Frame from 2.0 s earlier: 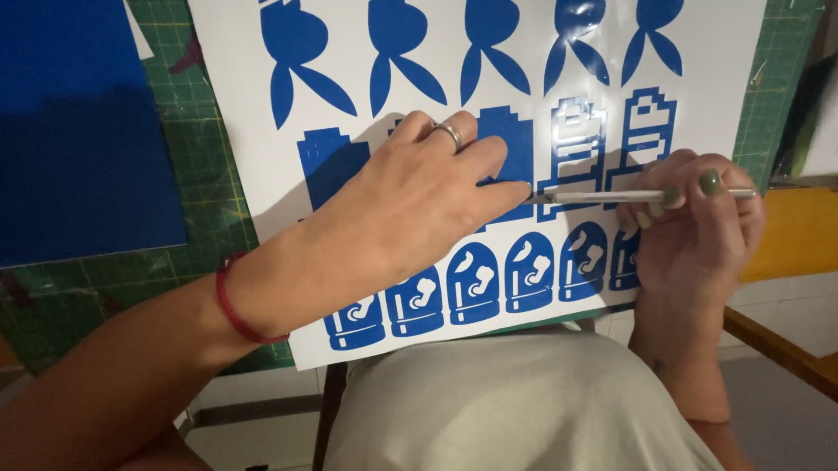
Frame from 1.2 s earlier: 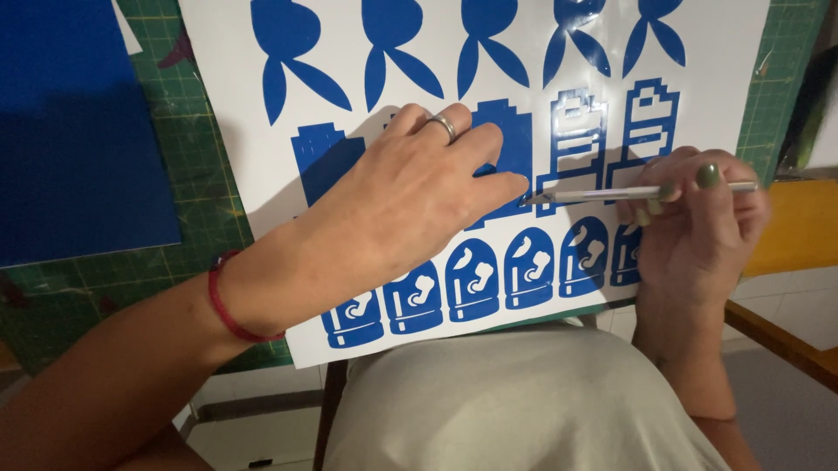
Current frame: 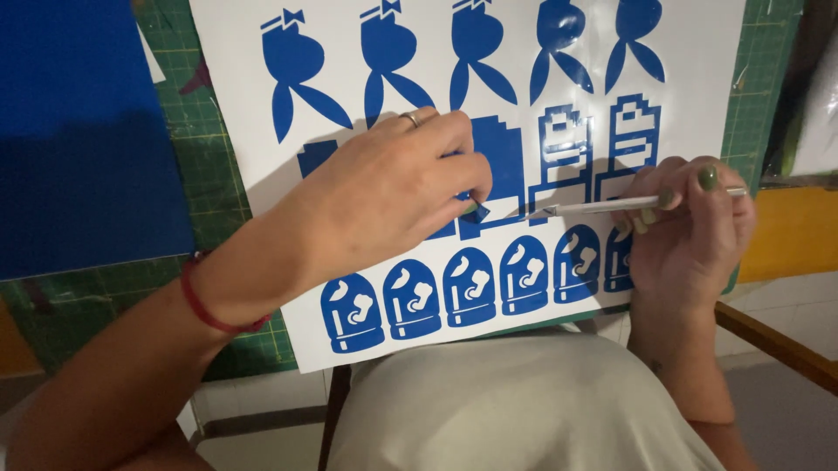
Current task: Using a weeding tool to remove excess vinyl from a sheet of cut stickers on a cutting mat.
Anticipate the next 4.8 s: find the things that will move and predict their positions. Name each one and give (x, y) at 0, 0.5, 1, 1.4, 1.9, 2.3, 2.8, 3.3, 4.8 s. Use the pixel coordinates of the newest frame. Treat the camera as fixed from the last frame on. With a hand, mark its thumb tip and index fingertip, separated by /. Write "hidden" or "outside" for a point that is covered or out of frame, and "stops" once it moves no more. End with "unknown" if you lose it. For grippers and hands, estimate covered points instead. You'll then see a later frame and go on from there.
silver craft knife: (634, 203) (631, 200) (633, 188) (625, 188) (619, 189) (616, 190) (616, 193) (614, 194) (606, 188)
wad of blue vinyl scraps: (477, 207) (449, 142) (459, 150) (480, 171) hidden hidden hidden (494, 151) (464, 112)
left hand: (465, 195)/(479, 188) (480, 165)/(475, 143) (473, 166)/(486, 143) (484, 188)/(490, 156) (495, 217)/(499, 174) (492, 187)/(514, 155) (493, 182)/(515, 148) (486, 162)/(499, 135) (483, 124)/(477, 94)
right hand: (689, 173)/(667, 211) (689, 170)/(665, 205) (695, 168)/(666, 192) (684, 174)/(658, 192) (673, 178)/(644, 195) (664, 182)/(643, 193) (669, 173)/(640, 195) (666, 173)/(638, 195) (658, 184)/(629, 189)

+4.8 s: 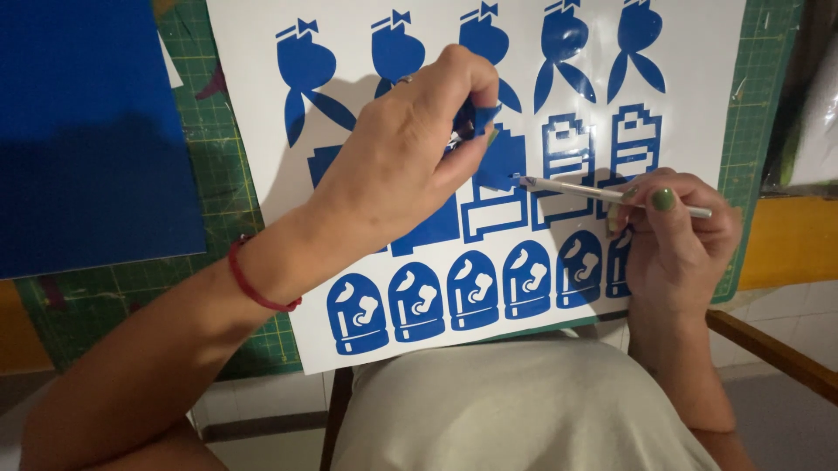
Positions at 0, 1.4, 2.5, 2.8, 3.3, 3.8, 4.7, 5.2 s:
silver craft knife: (610, 196) (604, 196) (609, 181) (608, 183) (606, 180) (597, 184) (600, 180) (646, 147)
wad of blue vinyl scraps: (473, 120) (482, 114) (476, 129) (475, 132) (460, 121) (468, 125) (438, 92) (354, 132)
left hand: (491, 133)/(486, 104) (491, 132)/(500, 94) (473, 158)/(509, 140) (470, 158)/(518, 137) (458, 137)/(485, 138) (464, 154)/(512, 126) (444, 112)/(468, 94) (399, 127)/(362, 131)
right hand: (660, 192)/(632, 197) (657, 192)/(627, 196) (661, 193)/(633, 189) (653, 196)/(626, 189) (666, 186)/(635, 189) (643, 198)/(614, 190) (658, 187)/(628, 188) (710, 164)/(694, 171)

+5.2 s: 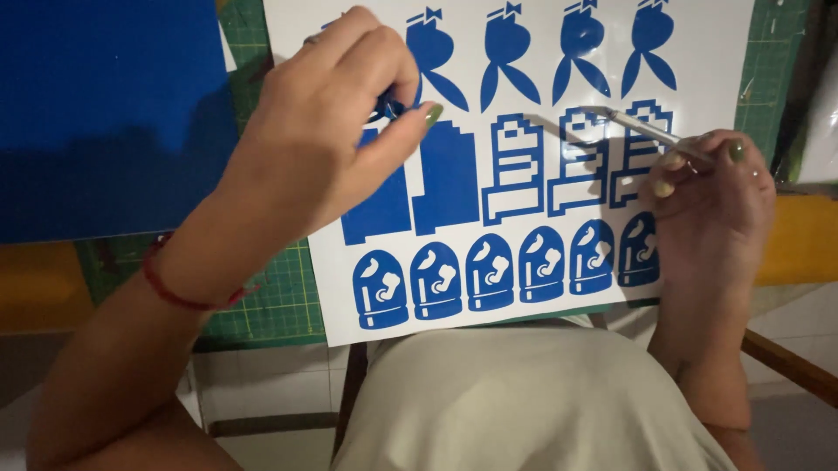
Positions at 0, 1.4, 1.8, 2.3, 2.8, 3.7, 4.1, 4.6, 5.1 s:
silver craft knife: (657, 135) (574, 214) (572, 214) (568, 218) (572, 214) (566, 202) (565, 203) stops
wad of blue vinyl scraps: (394, 105) hidden hidden hidden hidden hidden (415, 154) hidden hidden
left hand: (433, 103)/(403, 101) (406, 189)/(425, 176) (427, 217)/(441, 189) (433, 218)/(458, 197) (423, 184)/(408, 183) (429, 182)/(431, 163) (409, 172)/(437, 161) (415, 220)/(445, 195) (399, 215)/(442, 198)
right hand: (718, 149)/(703, 157) (622, 197)/(605, 220) (619, 200)/(600, 220) (615, 209)/(596, 226) (628, 203)/(608, 220) (616, 199)/(598, 213) (615, 203)/(597, 214) (612, 207)/(591, 215) (607, 218)/(590, 226)

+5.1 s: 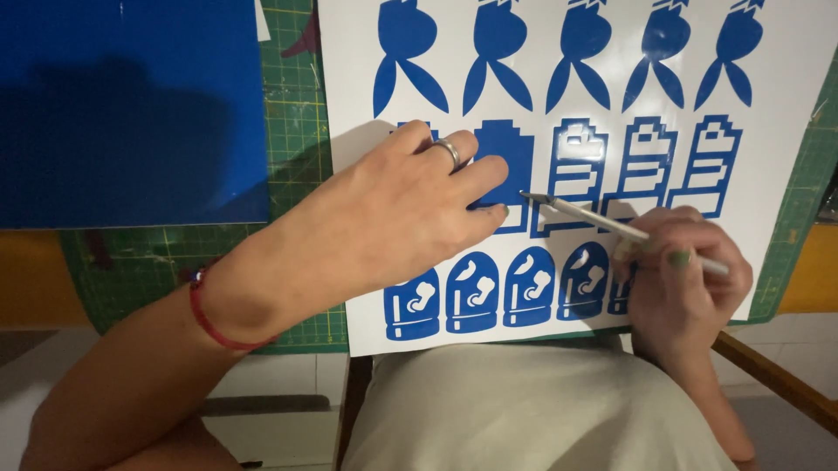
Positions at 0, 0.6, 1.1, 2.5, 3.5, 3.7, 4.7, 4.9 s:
silver craft knife: (623, 230) (649, 214) (611, 252) (571, 265) (575, 259) (576, 258) (583, 261) (583, 260)
wad of blue vinyl scraps: hidden hidden hidden hidden (470, 159) (478, 169) (498, 146) (490, 138)
left hand: (437, 221)/(488, 206) (448, 242)/(491, 219) (424, 192)/(451, 174) (443, 218)/(488, 180) (467, 179)/(479, 170) (467, 175)/(483, 177) (494, 142)/(498, 127) (495, 138)/(498, 125)
right hand: (673, 246)/(651, 251) (734, 203)/(703, 224) (661, 280)/(642, 267) (600, 283)/(590, 269) (609, 278)/(594, 261) (611, 280)/(592, 261) (619, 278)/(601, 263) (619, 277)/(602, 263)

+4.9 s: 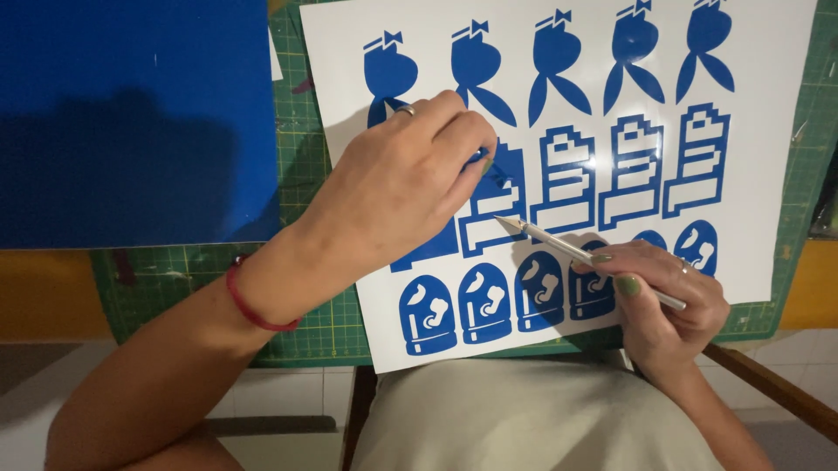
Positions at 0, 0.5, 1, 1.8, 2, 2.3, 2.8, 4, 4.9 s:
silver craft knife: (589, 260) (589, 259) (597, 237) (605, 229) stops
wad of blue vinyl scraps: (479, 157) (445, 123) (448, 146) (352, 52) (333, 34) (272, 51) (284, 137) (280, 61) (269, 65)
left hand: (484, 157)/(485, 145) (470, 126)/(477, 114) (448, 141)/(490, 162) (345, 32)/outside (347, 29)/(333, 4) (268, 19)/(262, 56) (334, 72)/(339, 101) (327, 78)/(299, 122) (320, 71)/(313, 111)
right hand: (627, 273)/(609, 261) (624, 271)/(607, 258) (632, 260)/(617, 240) (645, 246)/(620, 226) (646, 248)/(621, 225) (644, 247)/(619, 224) (644, 244)/(620, 222) (640, 253)/(618, 231) (643, 247)/(620, 222)

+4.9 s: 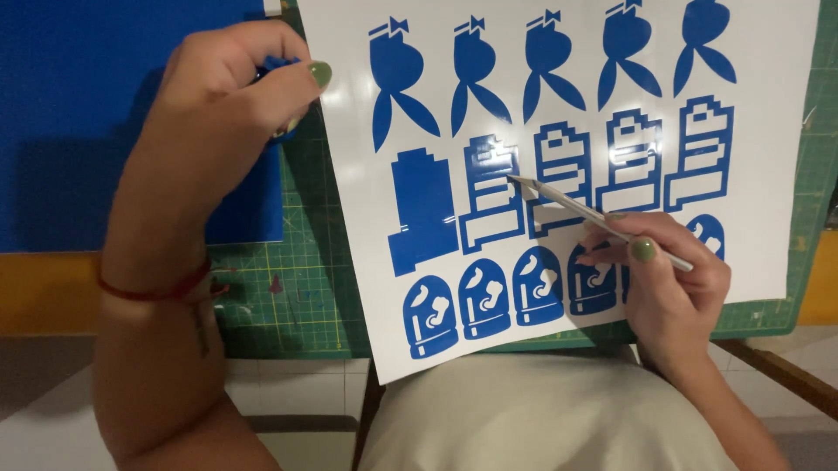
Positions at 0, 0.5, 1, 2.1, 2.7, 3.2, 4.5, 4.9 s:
silver craft knife: (601, 221) (597, 218) (591, 218) (583, 216) (584, 214) (613, 199) (546, 268) (537, 271)
wad of blue vinyl scraps: (268, 79) (268, 76) (449, 147) (457, 134) (409, 101) (377, 135) hidden hidden
left hand: (315, 81)/(309, 118) (310, 77)/(304, 112) (464, 155)/(482, 143) (470, 128)/(472, 123) (440, 117)/(445, 82) (362, 126)/(394, 153) (398, 215)/(390, 238) (410, 232)/(426, 217)
right hand: (639, 241)/(617, 217) (631, 237)/(610, 214) (622, 242)/(605, 218) (613, 241)/(596, 217) (618, 239)/(597, 212) (646, 226)/(627, 200) (577, 282)/(559, 269) (570, 288)/(550, 277)

